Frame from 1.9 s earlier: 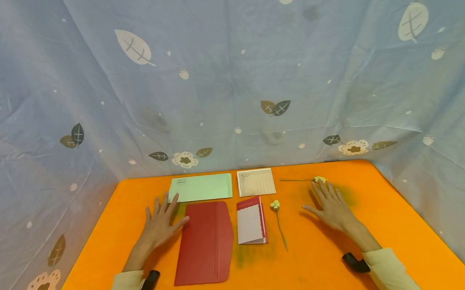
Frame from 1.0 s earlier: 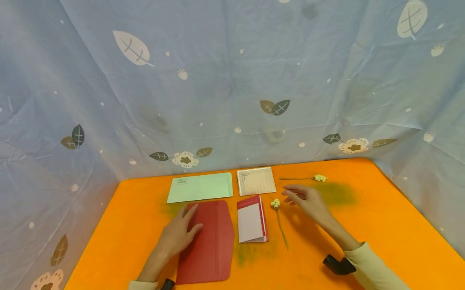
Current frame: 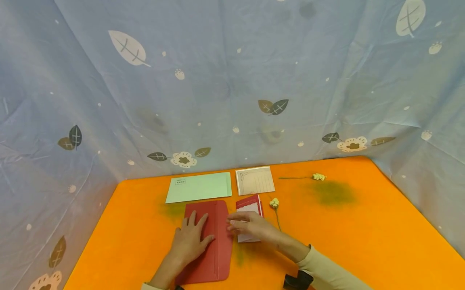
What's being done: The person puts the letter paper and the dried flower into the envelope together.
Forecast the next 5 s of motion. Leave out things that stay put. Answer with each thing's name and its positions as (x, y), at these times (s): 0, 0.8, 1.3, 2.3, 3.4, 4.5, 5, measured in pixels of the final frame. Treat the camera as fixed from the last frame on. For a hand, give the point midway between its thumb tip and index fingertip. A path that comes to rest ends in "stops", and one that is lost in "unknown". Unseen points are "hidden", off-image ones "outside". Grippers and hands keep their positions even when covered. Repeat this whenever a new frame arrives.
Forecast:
left hand: (211, 226) (220, 230) (217, 228) (221, 233) stops
right hand: (229, 221) (218, 231) (217, 232) (220, 230) (261, 217) (260, 220) (257, 211)

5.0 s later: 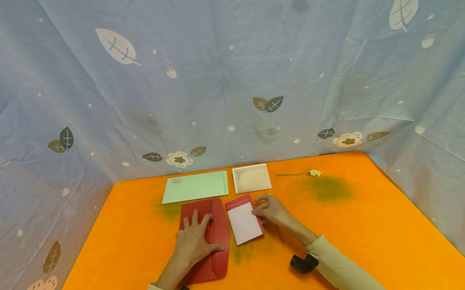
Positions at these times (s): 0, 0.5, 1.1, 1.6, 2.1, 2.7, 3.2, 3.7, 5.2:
red-bordered folded letter paper: (244, 220) (234, 220) (222, 222) (215, 223) (213, 224) (211, 225) hidden hidden hidden
right hand: (254, 210) (244, 213) (230, 222) (224, 222) (220, 219) (215, 213) (211, 213) (211, 210) (273, 220)

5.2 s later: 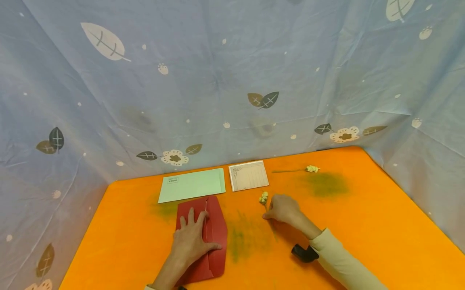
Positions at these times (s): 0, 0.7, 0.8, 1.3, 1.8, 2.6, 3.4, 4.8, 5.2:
yellow dried flower sprig: (267, 209) (238, 188) (236, 188) (229, 189) (228, 191) (222, 195) (212, 208) (209, 212) (209, 211)
right hand: (270, 218) (234, 194) (231, 193) (223, 192) (223, 192) (215, 200) (208, 223) (207, 232) (214, 210)

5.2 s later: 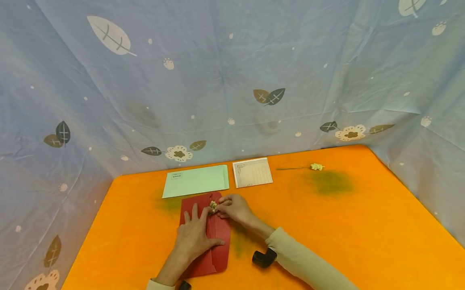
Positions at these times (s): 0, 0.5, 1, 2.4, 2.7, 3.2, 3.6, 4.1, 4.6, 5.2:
left hand: (218, 226) (218, 226) (218, 226) (218, 226) (219, 225) (221, 226) (215, 209) (218, 182) (224, 180) (225, 182)
right hand: (217, 207) (213, 207) (211, 206) (212, 200) (212, 202) (223, 207) (231, 199) (231, 181) (226, 176) (226, 176)

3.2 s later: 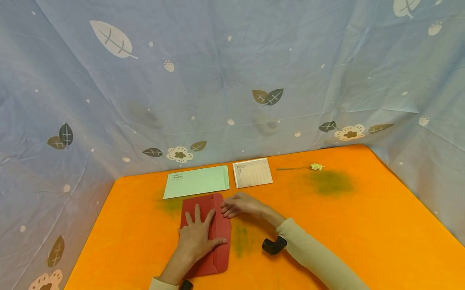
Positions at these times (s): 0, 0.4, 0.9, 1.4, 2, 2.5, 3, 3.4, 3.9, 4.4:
left hand: (221, 225) (215, 209) (218, 182) (224, 180) stops
right hand: (223, 206) (231, 198) (231, 181) (226, 177) (226, 176) (230, 173) (259, 167) (269, 169) (269, 173) (266, 166)

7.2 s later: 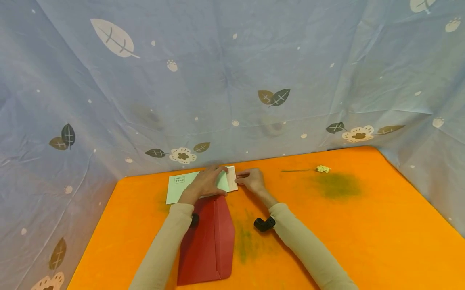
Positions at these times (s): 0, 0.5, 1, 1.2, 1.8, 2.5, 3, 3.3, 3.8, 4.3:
yellow dried flower sprig: (312, 170) (312, 170) (312, 170) (312, 170) (312, 170) (312, 170) (313, 170) (311, 171) (308, 170) (298, 169)
right hand: (237, 179) (230, 180) (230, 177) (233, 177) (281, 162) (332, 160) (328, 169) (326, 169) (322, 169) (311, 167)

